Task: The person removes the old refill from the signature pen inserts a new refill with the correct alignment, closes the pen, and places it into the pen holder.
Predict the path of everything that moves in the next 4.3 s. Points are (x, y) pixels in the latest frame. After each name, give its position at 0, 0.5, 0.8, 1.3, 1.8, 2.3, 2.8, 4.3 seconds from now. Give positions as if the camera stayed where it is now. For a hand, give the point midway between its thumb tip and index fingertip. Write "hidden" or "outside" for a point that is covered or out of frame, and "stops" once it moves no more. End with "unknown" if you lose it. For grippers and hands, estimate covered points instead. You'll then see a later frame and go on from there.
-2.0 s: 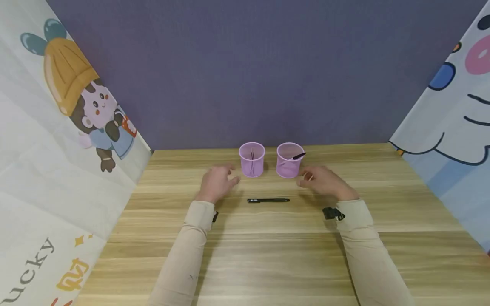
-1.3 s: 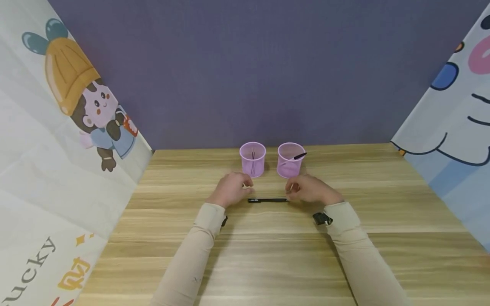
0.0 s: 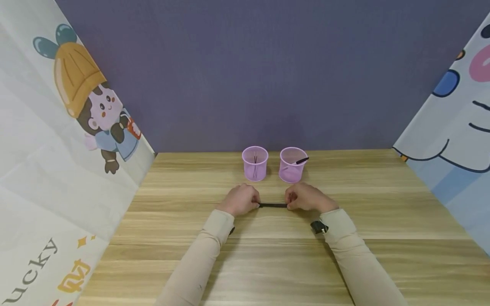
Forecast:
black pen barrel with clip: (263, 205) (262, 204) (262, 198) (261, 192) (260, 190) stops
black pen grip section with refill: (283, 206) (282, 206) (282, 199) (282, 192) (282, 190) stops
left hand: (261, 206) (261, 206) (260, 200) (260, 194) (258, 191) stops
right hand: (292, 208) (291, 209) (290, 202) (291, 195) (291, 193) stops

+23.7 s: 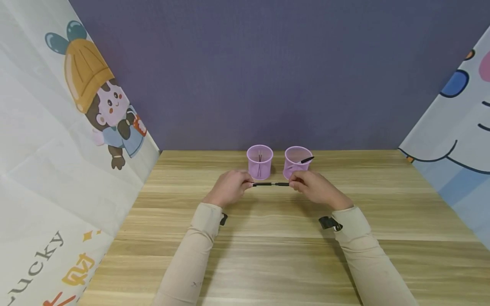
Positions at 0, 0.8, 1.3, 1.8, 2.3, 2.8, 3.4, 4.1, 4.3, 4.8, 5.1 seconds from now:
black pen barrel with clip: (258, 184) (256, 184) (254, 183) (253, 183) (252, 183) (251, 183) (249, 182) (246, 182) (247, 184) (255, 196) (257, 200)
left hand: (255, 186) (252, 185) (251, 185) (249, 185) (249, 184) (248, 184) (246, 183) (243, 183) (244, 186) (252, 199) (253, 204)

